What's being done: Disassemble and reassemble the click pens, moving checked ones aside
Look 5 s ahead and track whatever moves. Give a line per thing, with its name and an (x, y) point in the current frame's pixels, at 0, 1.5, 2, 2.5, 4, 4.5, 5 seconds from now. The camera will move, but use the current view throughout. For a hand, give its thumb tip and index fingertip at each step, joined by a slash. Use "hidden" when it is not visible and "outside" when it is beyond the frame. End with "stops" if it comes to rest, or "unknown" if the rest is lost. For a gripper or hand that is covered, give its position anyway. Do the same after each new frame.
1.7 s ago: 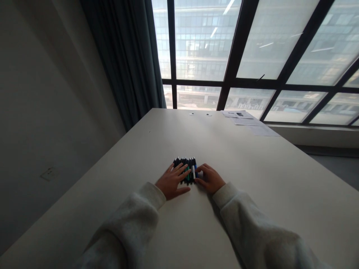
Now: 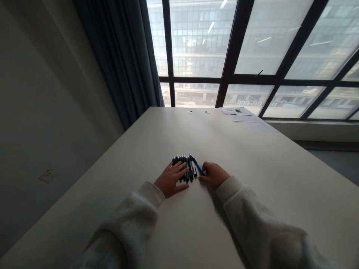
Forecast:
blue click pen barrel: (199, 167) (227, 135) (228, 137) (229, 139) (231, 144) (228, 145) (224, 138)
small silver pen tip cone: hidden (189, 131) (192, 133) (195, 138) (196, 144) (195, 145) (191, 134)
left hand: (189, 187)/(190, 168) (184, 133)/(181, 127) (187, 134)/(185, 133) (191, 134)/(192, 140) (194, 134)/(193, 155) (192, 132)/(191, 158) (200, 134)/(199, 132)
right hand: (200, 178)/(203, 174) (274, 140)/(277, 132) (276, 137)/(276, 132) (278, 134)/(271, 139) (276, 132)/(271, 155) (270, 134)/(270, 157) (263, 133)/(258, 155)

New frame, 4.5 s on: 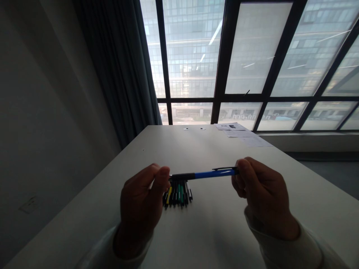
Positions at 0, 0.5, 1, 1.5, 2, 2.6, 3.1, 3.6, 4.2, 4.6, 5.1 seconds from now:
blue click pen barrel: (203, 175) (200, 168) (193, 181) (197, 185) (198, 182) (201, 202) (198, 205) (198, 208) (198, 208) stops
small silver pen tip cone: (171, 178) (168, 167) (206, 166) (208, 173) (209, 179) (207, 200) (205, 204) (205, 206) stops
left hand: (166, 167)/(167, 191) (171, 170)/(176, 164) (197, 182)/(196, 179) (200, 191)/(200, 184) (199, 186)/(200, 182) (201, 205)/(202, 204) (202, 208)/(196, 209) (202, 210)/(196, 212) (202, 210)/(195, 213) (202, 210)/(195, 213) (203, 211)/(193, 215)
right hand: (238, 165)/(241, 186) (233, 162)/(232, 183) (213, 174)/(212, 189) (208, 180)/(214, 192) (208, 186)/(207, 180) (207, 203)/(207, 198) (205, 208)/(203, 203) (205, 207)/(203, 206) (205, 208)/(204, 210) (206, 209)/(204, 208) (206, 211)/(205, 209)

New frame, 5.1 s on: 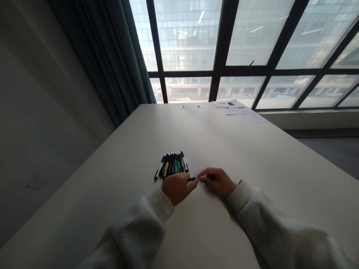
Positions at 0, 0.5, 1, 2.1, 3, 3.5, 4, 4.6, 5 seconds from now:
small silver pen tip cone: (200, 177) (213, 177) (214, 176) hidden hidden (212, 177) stops
left hand: (197, 180)/(187, 184) (194, 180)/(186, 185) (195, 180)/(186, 185) (198, 181)/(191, 185) (196, 181)/(196, 183) stops
right hand: (199, 179)/(199, 178) (210, 182)/(207, 181) (216, 179)/(210, 179) (202, 181)/(201, 183) (207, 183)/(204, 181) (216, 176)/(215, 177) (223, 179)/(221, 180) (220, 180)/(221, 183) (217, 179)/(221, 184)

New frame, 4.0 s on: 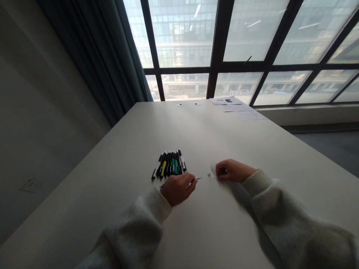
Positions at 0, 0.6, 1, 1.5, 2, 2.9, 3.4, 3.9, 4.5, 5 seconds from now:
blue click pen barrel: (190, 184) (190, 184) (190, 184) (190, 184) (192, 183) (185, 182) (181, 181) (194, 186) stops
thin ink refill: (198, 179) (198, 180) (199, 180) (199, 180) (199, 181) (209, 184) (207, 183) (209, 180) (205, 184) (206, 187)
left hand: (196, 180)/(193, 182) (197, 181)/(194, 183) (197, 182)/(194, 183) (197, 182)/(194, 183) (199, 184)/(195, 184) (199, 188)/(190, 193) (197, 205)/(199, 207) (200, 209)/(206, 207) (193, 202)/(205, 202) (192, 203)/(204, 204)
right hand: (221, 177)/(218, 178) (218, 179)/(219, 182) (215, 177)/(218, 182) (213, 175)/(219, 180) (205, 181)/(204, 183) (214, 192)/(215, 193) (210, 193)/(212, 193) (209, 195)/(211, 195) (208, 197)/(207, 197) (214, 179)/(219, 183)

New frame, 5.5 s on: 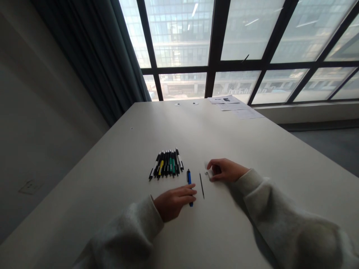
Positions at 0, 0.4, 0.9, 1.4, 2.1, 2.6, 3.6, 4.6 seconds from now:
blue click pen barrel: (190, 187) (191, 186) (190, 187) (190, 187) (190, 187) (190, 187) (190, 187) (173, 188)
thin ink refill: (202, 185) (202, 185) (202, 185) (202, 185) (202, 185) (202, 185) (202, 185) (189, 205)
left hand: (184, 198)/(196, 201) (186, 198)/(198, 199) (187, 197)/(196, 195) (185, 194)/(195, 194) (183, 191)/(186, 198) (184, 191)/(185, 198) (186, 189)/(194, 190) (173, 179)/(177, 173)
right hand: (210, 181)/(208, 171) (211, 180)/(209, 173) (212, 180)/(209, 173) (212, 181)/(209, 172) (213, 180)/(209, 173) (212, 179)/(209, 174) (215, 176)/(212, 174) (193, 202)/(192, 205)

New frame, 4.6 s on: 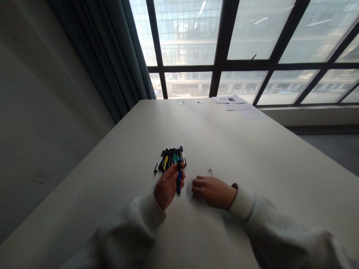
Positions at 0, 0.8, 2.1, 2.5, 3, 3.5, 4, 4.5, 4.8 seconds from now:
blue click pen barrel: (179, 179) (187, 188) (186, 184) (186, 184) (188, 185) (190, 189) stops
thin ink refill: (193, 197) (203, 161) (189, 164) (190, 164) (189, 168) hidden hidden hidden hidden
left hand: (179, 170)/(183, 165) (188, 179)/(195, 186) (187, 180)/(192, 174) (187, 180)/(192, 175) (188, 184)/(193, 179) (191, 189)/(197, 184) stops
right hand: (197, 194)/(196, 196) (208, 158)/(208, 156) (213, 180)/(210, 172) (215, 172)/(211, 171) (214, 176)/(210, 175) (202, 175)/(199, 171) (201, 174)/(198, 170) (200, 176)/(197, 174) (200, 176)/(199, 175)

